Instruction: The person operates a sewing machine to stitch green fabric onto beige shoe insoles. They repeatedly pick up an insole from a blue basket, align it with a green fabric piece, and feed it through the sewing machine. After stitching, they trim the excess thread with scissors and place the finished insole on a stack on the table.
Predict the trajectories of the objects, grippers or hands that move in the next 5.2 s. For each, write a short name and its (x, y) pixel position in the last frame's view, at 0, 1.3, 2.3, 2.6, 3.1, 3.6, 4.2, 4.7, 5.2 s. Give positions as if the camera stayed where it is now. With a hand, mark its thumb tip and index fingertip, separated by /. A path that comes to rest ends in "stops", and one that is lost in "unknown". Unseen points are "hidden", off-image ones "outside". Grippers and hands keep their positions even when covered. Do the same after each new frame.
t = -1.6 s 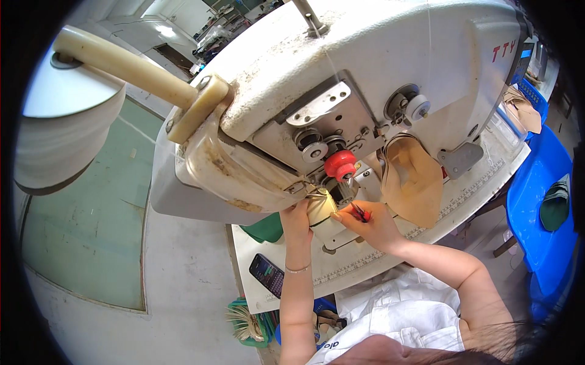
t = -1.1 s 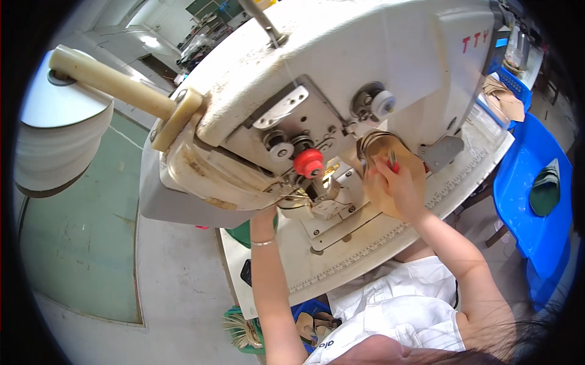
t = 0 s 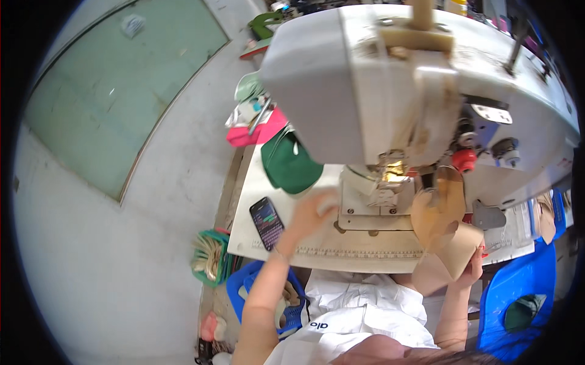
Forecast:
red thread snips: (482, 248) (326, 202) (338, 218) (337, 190) (334, 211) (338, 207) (334, 208) (331, 227) (356, 228)
beige shoe lining piece: (448, 255) (320, 248) (325, 241) (329, 243) (337, 262) (347, 265) (344, 270) (335, 258) (327, 210)
green shoe upper with pale backing: (295, 168) (324, 242) (295, 205) (311, 213) (315, 220) (320, 225) (324, 225) (309, 218) (296, 202)
left hand: (338, 212)/(338, 198) (352, 307)/(363, 287) (301, 218)/(320, 207) (328, 253)/(312, 237) (314, 252)/(303, 240) (328, 246)/(306, 224) (324, 240)/(314, 226) (313, 243)/(324, 219) (306, 233)/(305, 205)
right hand: (478, 250)/(470, 232) (318, 205)/(315, 211) (330, 212)/(325, 194) (336, 190)/(327, 169) (333, 214)/(339, 203) (340, 212)/(345, 204) (339, 210)/(337, 198) (329, 225)/(321, 199) (334, 237)/(336, 210)

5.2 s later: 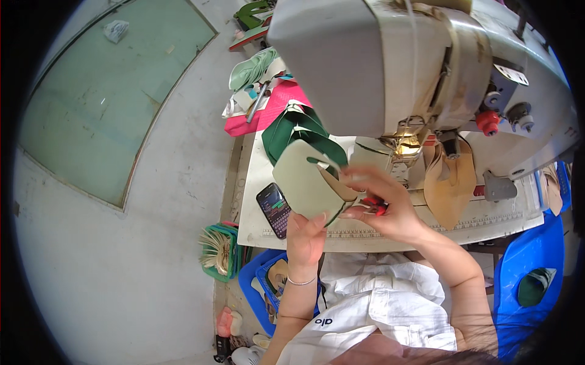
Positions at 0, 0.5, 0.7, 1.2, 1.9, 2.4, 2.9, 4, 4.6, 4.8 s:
red thread snips: (373, 205) (376, 230) (375, 238) (382, 247) (420, 219) (421, 191) (416, 196) (423, 160) hidden hidden
beige shoe lining piece: (342, 189) (351, 211) (353, 216) (357, 215) hidden hidden hidden (345, 162) stops
green shoe upper with pale backing: (308, 182) (326, 198) (328, 201) (332, 202) (371, 179) (390, 176) (386, 175) (379, 165) stops
left hand: (321, 215)/(316, 187) (338, 237)/(331, 207) (339, 242)/(334, 213) (336, 220)/(333, 208) (380, 179)/(373, 171) (375, 159)/(372, 152) (371, 157)/(368, 145) (307, 84)/(302, 76) (301, 76)/(301, 71) (297, 80)/(298, 75)
right hand: (350, 217)/(351, 188) (357, 238)/(358, 230) (357, 245)/(357, 235) (364, 249)/(363, 244) (401, 219)/(405, 218) (403, 192)/(405, 191) (396, 192)/(397, 191) (423, 151)/(413, 156) (414, 135)/(406, 132) (411, 132)/(404, 133)

